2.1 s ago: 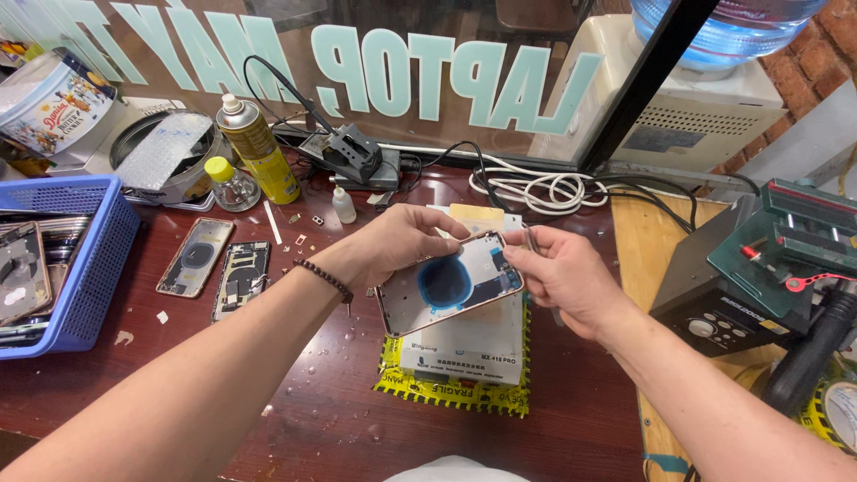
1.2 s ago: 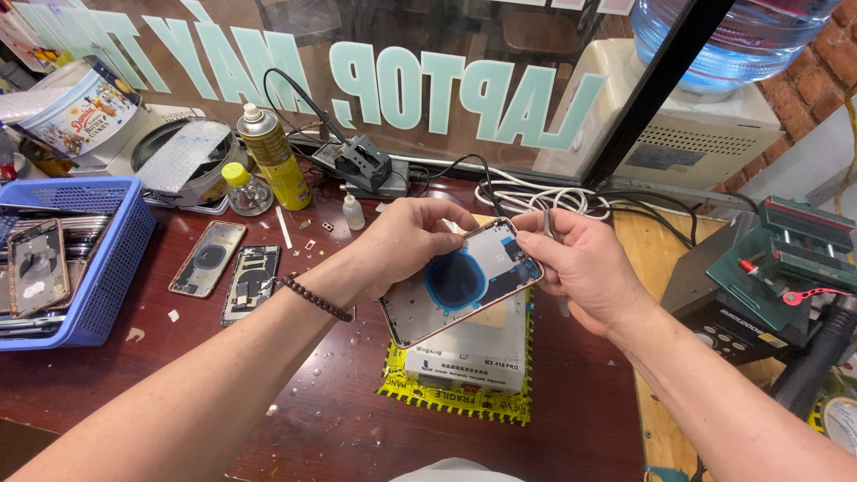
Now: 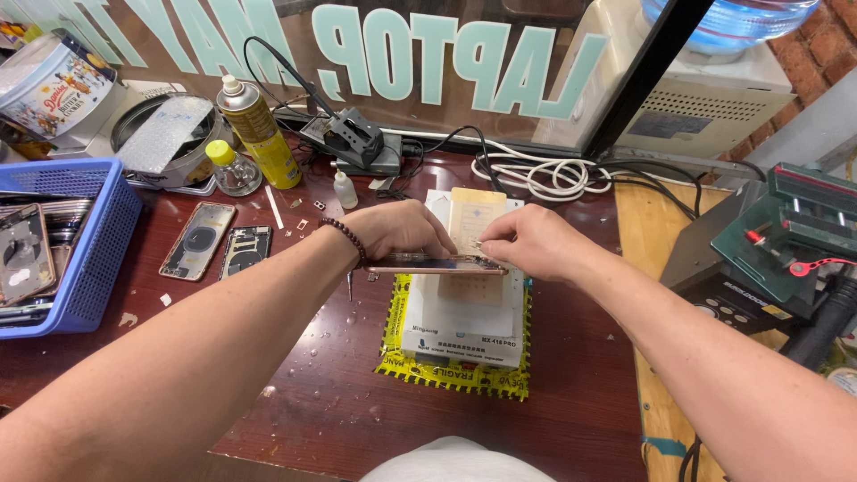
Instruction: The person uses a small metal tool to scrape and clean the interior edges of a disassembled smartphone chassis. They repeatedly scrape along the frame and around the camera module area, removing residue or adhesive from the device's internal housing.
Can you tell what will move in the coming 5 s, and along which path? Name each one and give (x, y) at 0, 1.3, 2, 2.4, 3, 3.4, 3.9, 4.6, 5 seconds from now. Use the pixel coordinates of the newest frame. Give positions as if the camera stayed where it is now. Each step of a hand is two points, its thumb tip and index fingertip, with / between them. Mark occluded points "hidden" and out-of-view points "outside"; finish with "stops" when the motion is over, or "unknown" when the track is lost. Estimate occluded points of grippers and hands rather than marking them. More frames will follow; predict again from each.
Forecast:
right hand: (486, 249)/(482, 243) (476, 261)/(472, 259) (479, 261)/(472, 258) (476, 260)/(473, 258) (476, 262)/(473, 260) (474, 260)/(473, 261) (473, 264)/(470, 261) (475, 254)/(472, 251) (471, 247)/(468, 243)

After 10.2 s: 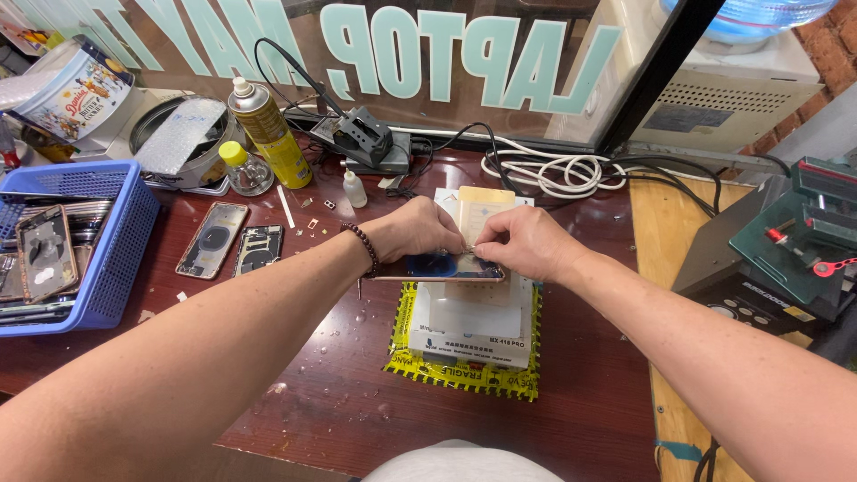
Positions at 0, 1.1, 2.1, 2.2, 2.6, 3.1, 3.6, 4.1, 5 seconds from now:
rose-gold phone chassis with blue ring: (435, 268) (442, 272) (460, 262) (459, 262) (459, 262) (455, 246) (453, 246) (455, 248) (470, 256)
curved metal tweezers: hidden (509, 221) (555, 267) (555, 270) (548, 266) (543, 244) (537, 242) (539, 245) (555, 264)
left hand: (460, 250)/(456, 250) (458, 246)/(464, 242) (464, 222)/(483, 212) (464, 221)/(480, 211) (475, 221)/(490, 220) (495, 213)/(499, 223) (495, 213)/(498, 227) (492, 216)/(497, 227) (476, 215)/(507, 216)
right hand: (481, 252)/(482, 250) (504, 222)/(500, 224) (537, 219)/(515, 211) (537, 220)/(514, 212) (544, 205)/(520, 193) (550, 175)/(512, 185) (542, 176)/(506, 184) (543, 181)/(509, 187) (552, 196)/(529, 199)

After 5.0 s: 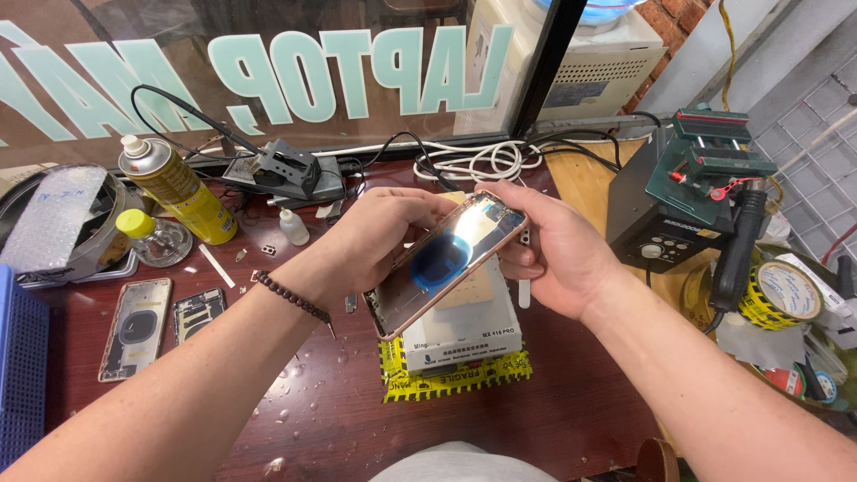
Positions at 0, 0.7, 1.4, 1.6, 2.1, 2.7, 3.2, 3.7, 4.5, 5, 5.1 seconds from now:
curved metal tweezers: (525, 248) (529, 260) (521, 244) (523, 265) (482, 233) (477, 239) (467, 242) (459, 242) (450, 239) stops
left hand: (436, 222)/(464, 215) (432, 241)/(430, 219) (415, 251)/(408, 231) (401, 253)/(397, 232) (398, 272)/(387, 248) (440, 263)/(395, 211) (418, 241)/(405, 210) (433, 263)/(426, 216) stops
right hand: (505, 186)/(484, 195) (492, 238)/(484, 234) (508, 235)/(502, 233) (512, 250)/(510, 251) (478, 232)/(470, 226) (479, 249)/(477, 242) (467, 252)/(466, 237) (457, 249)/(455, 237) (450, 243)/(448, 236) stops

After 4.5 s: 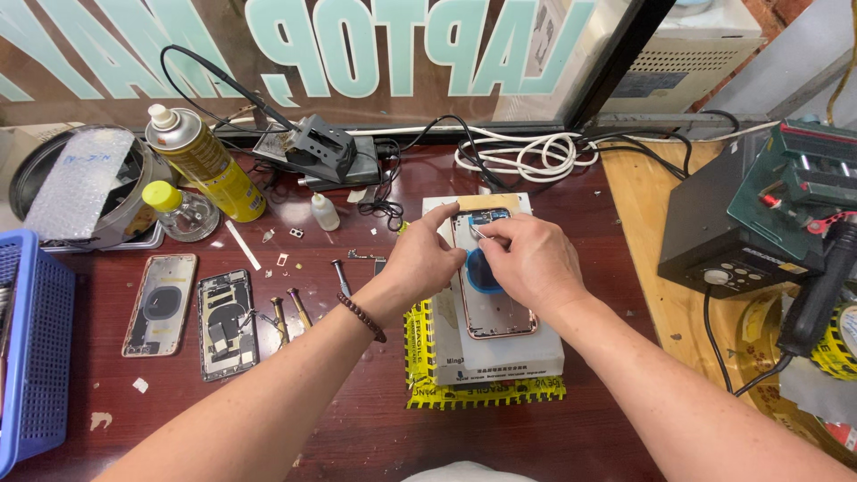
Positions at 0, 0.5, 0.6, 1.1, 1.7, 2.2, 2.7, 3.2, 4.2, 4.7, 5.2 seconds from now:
curved metal tweezers: (485, 236) (479, 230) (479, 230) (478, 229) (385, 240) (379, 242) (378, 236) hidden hidden hidden hidden
thin flat metal scraper blade: (242, 245) (242, 245) (242, 245) (242, 245) hidden hidden hidden (271, 251) (488, 255) (490, 243) (489, 223)
left hand: (459, 256)/(455, 207) (460, 253)/(454, 203) (461, 252)/(456, 204) (466, 248)/(455, 203) (277, 240)/(258, 237) (275, 247)/(257, 243) (274, 242)/(254, 257) (256, 232)/(257, 233) (455, 232)/(456, 232) (459, 219)/(470, 226) (460, 250)/(453, 205)
right hand: (484, 241)/(482, 232) (482, 239)/(481, 231) (482, 239)/(481, 230) (483, 232)/(483, 227) (388, 250)/(392, 246) (385, 254)/(388, 250) (384, 247)/(387, 244) (447, 209)/(444, 201) (473, 254)/(473, 227) (489, 252)/(483, 231) (490, 233)/(485, 210)

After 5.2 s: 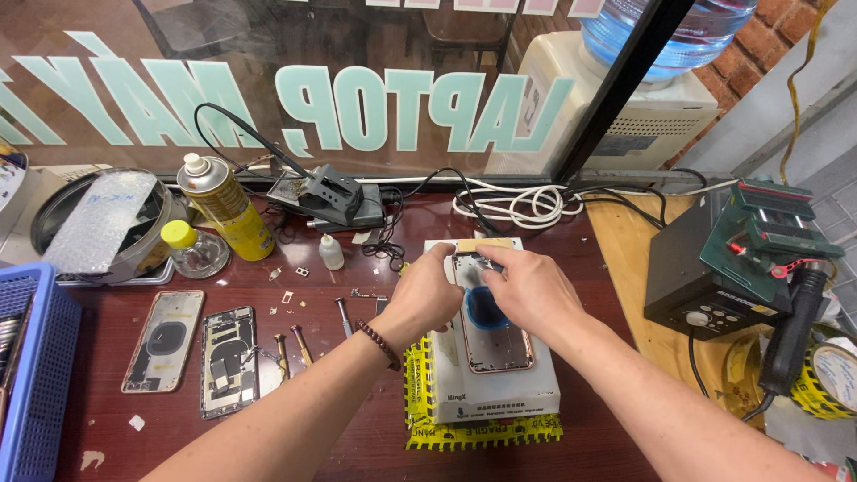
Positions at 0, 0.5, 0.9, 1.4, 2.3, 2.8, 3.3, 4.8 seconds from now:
thin flat metal scraper blade: (487, 264) (484, 270) (484, 270) (483, 271) (472, 273) (472, 264) hidden (558, 253)
left hand: (457, 291)/(450, 248) (456, 296)/(454, 249) (454, 296)/(453, 249) (454, 296)/(455, 252) (455, 293)/(454, 250) (455, 293)/(456, 251) (456, 295)/(455, 252) (441, 274)/(428, 236)
right hand: (486, 275)/(481, 254) (490, 275)/(478, 260) (487, 276)/(475, 259) (484, 273)/(471, 260) (482, 274)/(481, 254) (483, 271)/(473, 258) (496, 259)/(488, 248) (566, 257)/(556, 249)

